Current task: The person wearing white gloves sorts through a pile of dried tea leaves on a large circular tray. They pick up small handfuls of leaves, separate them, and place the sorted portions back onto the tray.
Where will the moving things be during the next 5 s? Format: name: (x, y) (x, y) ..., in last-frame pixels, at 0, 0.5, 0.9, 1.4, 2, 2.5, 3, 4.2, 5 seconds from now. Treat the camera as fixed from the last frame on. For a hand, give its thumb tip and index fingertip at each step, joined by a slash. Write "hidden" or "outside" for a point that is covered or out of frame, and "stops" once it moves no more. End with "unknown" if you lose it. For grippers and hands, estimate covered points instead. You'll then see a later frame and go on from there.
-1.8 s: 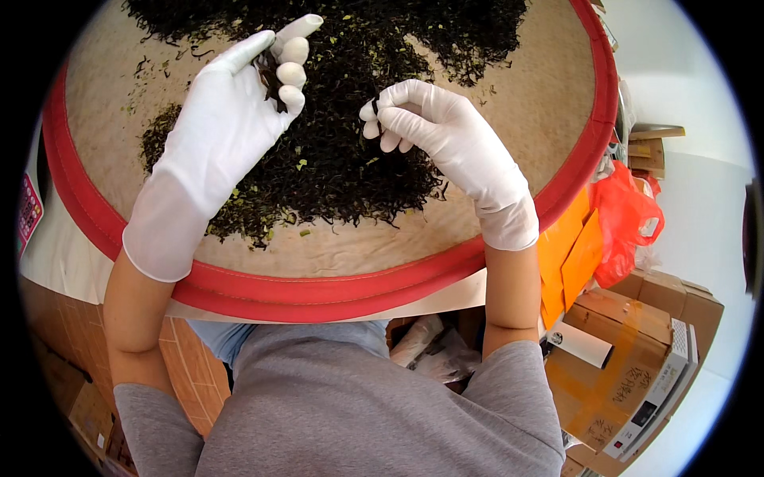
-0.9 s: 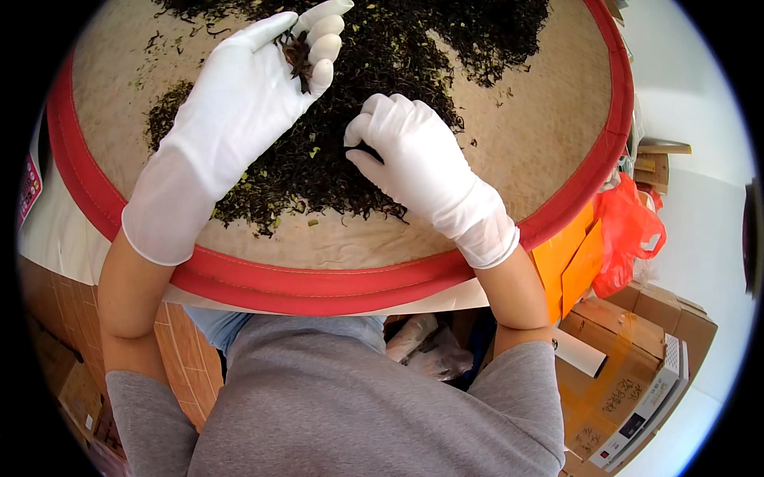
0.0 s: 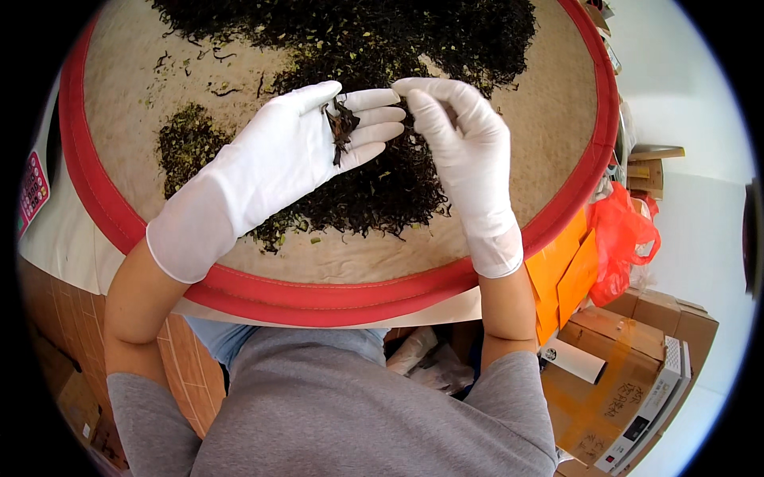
small bunch of brown tea leaves and stems: (341, 124) (253, 47) (230, 31) (226, 31) (231, 33) (235, 34) (237, 34) (244, 40) (250, 43)
pile of dark dried tea leaves: (364, 185) (364, 185) (364, 185) (319, 170) (347, 176) (347, 176) (347, 176) (343, 177) (340, 183)
left hand: (340, 84)/(385, 101) (243, 21)/outside (211, 11)/outside (208, 7)/outside (216, 9)/outside (220, 9)/outside (223, 10)/outside (231, 12)/outside (237, 13)/outside
right hand: (412, 98)/(402, 88) (426, 93)/(434, 67) (389, 83)/(378, 59) (302, 125)/(298, 101) (421, 123)/(404, 112) (462, 123)/(448, 117) (382, 174)/(383, 141) (412, 113)/(383, 115) (383, 132)/(383, 111)

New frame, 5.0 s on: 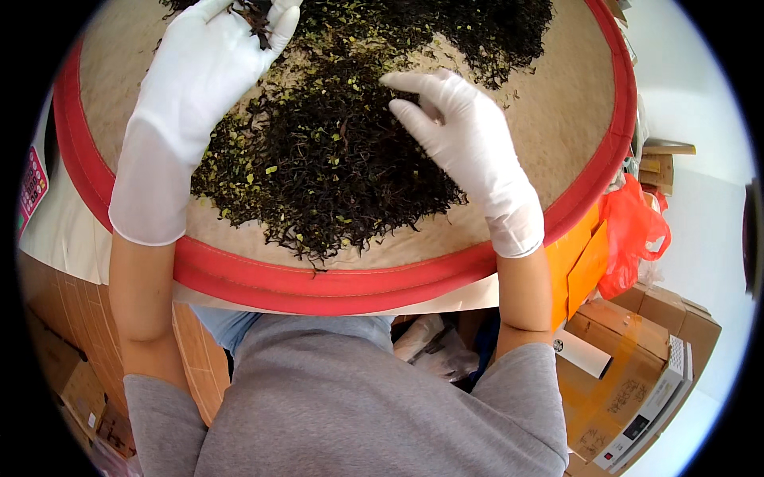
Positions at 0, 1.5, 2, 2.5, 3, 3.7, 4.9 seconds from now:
pile of dark dried tea leaves: (349, 165) (349, 165) (349, 165) (358, 158) (340, 161) (340, 164) (322, 150)
right hand: (398, 110)/(398, 88) (399, 139)/(394, 118) (473, 89)/(467, 91) (455, 158)/(450, 152) (383, 175)/(407, 131) (432, 139)/(419, 117) (360, 159)/(344, 117)

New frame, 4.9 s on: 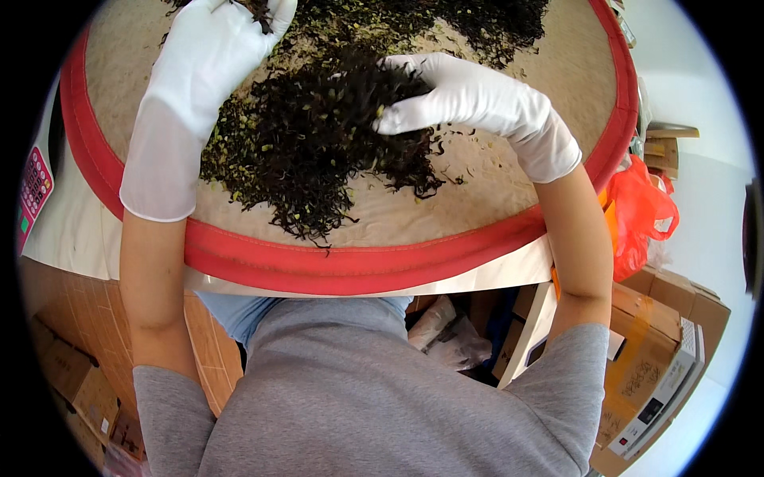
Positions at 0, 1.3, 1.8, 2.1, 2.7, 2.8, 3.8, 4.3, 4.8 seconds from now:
small bunch of brown tea leaves and stems: (257, 10) (261, 9) (259, 9) (260, 5) (261, 9) (261, 6) (288, 18) (346, 58) (345, 60)
left hand: outside outside outside outside outside outside outside (330, 21)/(364, 27) (337, 17)/(387, 29)
right hand: (373, 133)/(352, 97) (382, 148)/(382, 115) (383, 120)/(383, 108) (403, 84)/(403, 77) (379, 114)/(379, 105) (387, 99)/(382, 97) (437, 52)/(401, 47) (391, 61)/(367, 27) (423, 47)/(405, 8)

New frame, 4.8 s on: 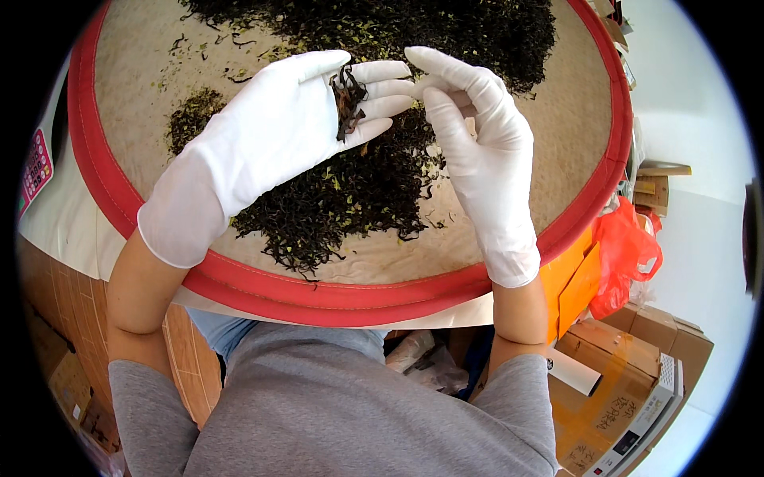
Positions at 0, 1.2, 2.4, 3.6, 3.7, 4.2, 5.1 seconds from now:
small bunch of brown tea leaves and stems: (347, 100) (273, 44) (278, 35) (327, 78) (304, 59) (287, 45) (287, 42)
pile of dark dried tea leaves: (344, 185) (358, 146) (360, 153) stops
left hand: (345, 56)/(392, 72) outside outside (322, 39)/(375, 48) (298, 25)/(349, 22) (275, 14)/(329, 4) (275, 12)/outside
right hand: (423, 99)/(411, 57) (398, 77)/(382, 62) (311, 149)/(298, 137) (465, 55)/(452, 43) (464, 89)/(457, 75) (422, 144)/(411, 104) (365, 144)/(368, 143)

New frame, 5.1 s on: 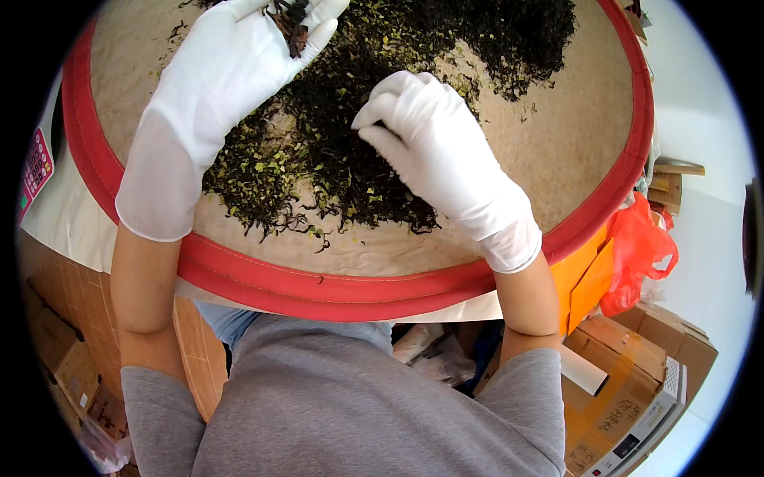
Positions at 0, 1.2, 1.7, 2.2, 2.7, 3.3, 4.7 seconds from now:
pile of dark dried tea leaves: (352, 143) (352, 143) (352, 143) (381, 134) (395, 134) (364, 142) (364, 142)
right hand: (375, 130)/(379, 129) (467, 105)/(452, 88) (442, 134)/(442, 68) (418, 108)/(414, 65) (481, 68)/(481, 49) (471, 113)/(472, 65) (467, 93)/(468, 60)

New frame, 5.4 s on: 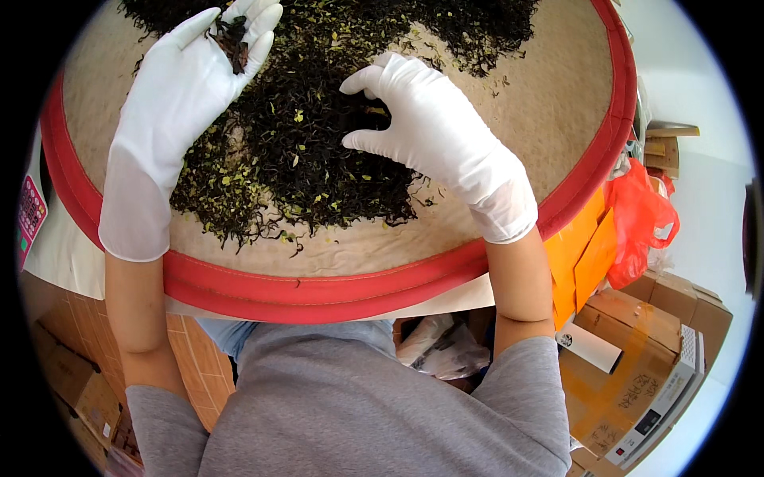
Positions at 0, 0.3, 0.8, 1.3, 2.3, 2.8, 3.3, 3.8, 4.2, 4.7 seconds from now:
small bunch of brown tea leaves and stems: (232, 41) (233, 41) (237, 42) (233, 41) (237, 43) (238, 42) (264, 58) (304, 95) (286, 85) (270, 73)
left hand: (215, 15)/outside (214, 14)/outside (221, 13)/outside (219, 9)/outside (221, 14)/outside (222, 13)/outside (251, 20)/(308, 10) (290, 48)/(335, 56) (280, 40)/(336, 40) (256, 31)/(317, 26)
right hand: (353, 133)/(354, 88) (349, 128)/(348, 98) (351, 121)/(347, 111) (369, 111)/(370, 113) (367, 138)/(356, 98) (352, 122)/(354, 114) (381, 58)/(371, 69) (350, 64)/(338, 67) (462, 58)/(452, 48) (408, 110)/(405, 104)

